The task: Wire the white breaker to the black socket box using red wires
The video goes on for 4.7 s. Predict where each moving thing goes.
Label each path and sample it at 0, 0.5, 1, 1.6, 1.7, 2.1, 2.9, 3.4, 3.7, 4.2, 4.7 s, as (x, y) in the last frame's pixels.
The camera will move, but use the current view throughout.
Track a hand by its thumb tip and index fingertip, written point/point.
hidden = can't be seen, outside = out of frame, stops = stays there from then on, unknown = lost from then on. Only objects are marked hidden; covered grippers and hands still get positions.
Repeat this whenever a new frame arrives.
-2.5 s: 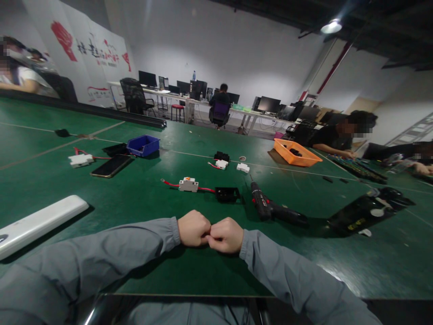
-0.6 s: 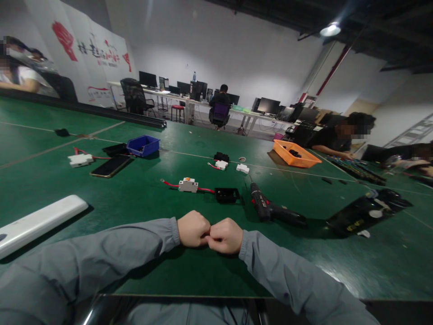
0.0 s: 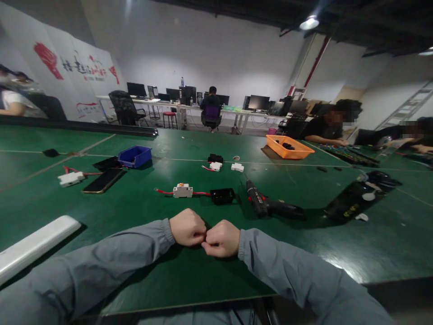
white breaker with orange switch and red wires: (183, 191) (183, 191) (183, 191) hidden hidden hidden hidden hidden (140, 199) (133, 202) (139, 195)
black socket box with wire attached: (222, 196) (222, 196) (222, 196) (222, 196) (222, 196) (222, 196) (222, 193) (202, 179) (174, 171) (153, 169) (153, 167)
left hand: (206, 235)/(197, 236) (219, 144)/(218, 145) (222, 177)/(221, 176) (215, 199)/(216, 196) (213, 199)/(216, 196) (206, 199)/(213, 190) (208, 197)/(212, 192) (193, 186)/(190, 182) (169, 179)/(162, 178) (151, 177)/(144, 178) (158, 171)/(154, 162)
right hand: (203, 246)/(216, 249) (203, 250)/(215, 251) (203, 256)/(213, 254) (203, 253)/(214, 253) (203, 254)/(214, 253) (202, 253)/(212, 252) (202, 254)/(213, 253) (204, 253)/(214, 253) (204, 252)/(215, 252) (204, 248)/(219, 250) (199, 209)/(207, 215)

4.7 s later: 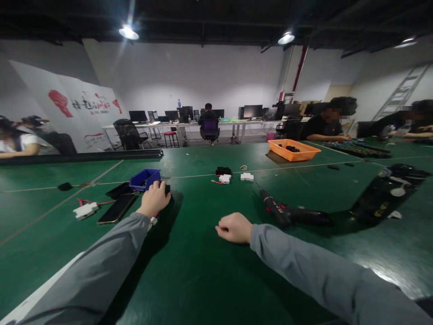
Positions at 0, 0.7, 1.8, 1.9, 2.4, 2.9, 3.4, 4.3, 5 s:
white breaker with green switch: (225, 178) (225, 178) (225, 178) (225, 178) (225, 178) (225, 178) (225, 178) (222, 178) (208, 220)
red wire with ring terminal: (218, 182) (218, 182) (216, 188) (216, 189) (214, 190) (215, 188) (210, 194) (206, 239) (206, 239)
left hand: (170, 193)/(164, 184) (168, 200)/(166, 185) (170, 201)/(168, 188) (169, 202)/(168, 188) (168, 202)/(168, 188) (169, 202)/(167, 187) (169, 202)/(168, 187) (167, 202)/(167, 187) (165, 202)/(167, 187)
right hand: (218, 229)/(227, 234) (216, 188)/(215, 185) (216, 189)/(217, 189) (216, 189)/(217, 190) (215, 189)/(214, 185) (215, 188)/(215, 188) (210, 195)/(209, 196) (219, 188)/(222, 180) (215, 180)/(217, 177)

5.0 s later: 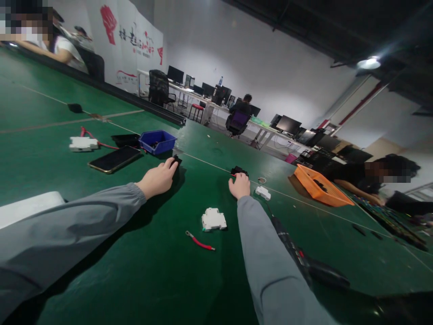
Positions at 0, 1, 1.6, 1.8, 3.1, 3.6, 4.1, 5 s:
black socket box with wire attached: (176, 162) (179, 161) (178, 161) (178, 161) (179, 166) (178, 166) (176, 168) (177, 172)
black socket box: (239, 171) (239, 171) (237, 176) (237, 182) (218, 218) (214, 232) stops
short red wire: (233, 177) (206, 246) stops
left hand: (170, 176)/(179, 162) (171, 176)/(180, 161) (171, 175)/(180, 161) (171, 176)/(180, 161) (170, 172)/(175, 158) (169, 173)/(177, 159) (165, 173)/(175, 159) (181, 179)/(182, 163)
right hand: (232, 179)/(235, 176) (234, 186)/(234, 180) (239, 178)/(243, 175) (238, 183)/(242, 181) (220, 229)/(223, 209) (221, 242)/(219, 223) stops

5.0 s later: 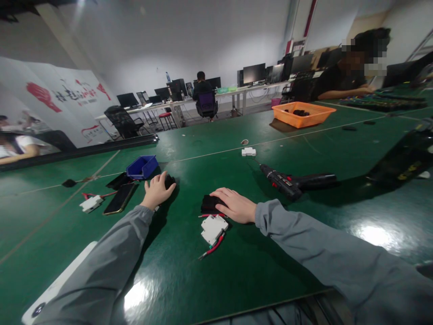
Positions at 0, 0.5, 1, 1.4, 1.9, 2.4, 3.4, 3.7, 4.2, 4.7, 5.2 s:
white breaker with orange switch and red wires: hidden hidden hidden hidden hidden hidden (154, 208) (151, 211) (152, 210) (153, 212) (165, 202)
black socket box with wire attached: (168, 181) (168, 184) (170, 186) (170, 187) hidden hidden (157, 193) (157, 193) (157, 193) (156, 193) (169, 186)
left hand: (174, 184)/(167, 173) (175, 183)/(169, 180) (175, 185)/(174, 186) (174, 185)/(173, 186) (172, 185)/(171, 187) (171, 185)/(169, 187) (154, 212)/(156, 206) (157, 217)/(158, 203) (156, 211)/(161, 203) (149, 204)/(149, 191) (164, 194)/(163, 182)

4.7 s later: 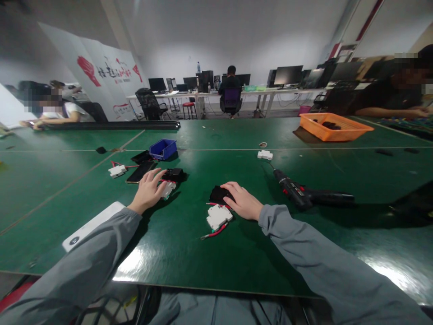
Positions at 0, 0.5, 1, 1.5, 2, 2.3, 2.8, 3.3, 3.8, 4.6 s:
white breaker with orange switch and red wires: (168, 190) (178, 184) (215, 167) (239, 159) stops
black socket box with wire attached: (173, 174) (185, 170) (221, 157) (247, 151) stops
white breaker with green switch: (219, 217) (219, 217) (219, 217) (219, 217) (219, 217) (219, 217) (219, 217) (220, 217) (217, 207) (226, 205)
black socket box: (221, 195) (221, 195) (221, 195) (221, 195) (221, 195) (221, 195) (223, 196) (224, 195) (231, 186) (232, 180)
red wire with ring terminal: (216, 232) (216, 232) (216, 232) (216, 232) (216, 232) (216, 232) (216, 232) (216, 232) (214, 216) (214, 212)
left hand: (166, 182)/(167, 171) (180, 177)/(180, 166) (218, 161)/(219, 153) (243, 153)/(245, 147) (244, 150)/(246, 146) (232, 152)/(234, 149) (202, 185)/(204, 180) (217, 226)/(210, 218) (211, 216)/(221, 203) (214, 213)/(216, 199)
right hand: (226, 198)/(221, 187) (226, 199)/(222, 188) (226, 200)/(223, 187) (225, 199)/(224, 185) (225, 198)/(224, 185) (226, 201)/(224, 185) (231, 205)/(225, 188) (237, 211)/(226, 195) (240, 197)/(234, 186) (231, 209)/(229, 205)

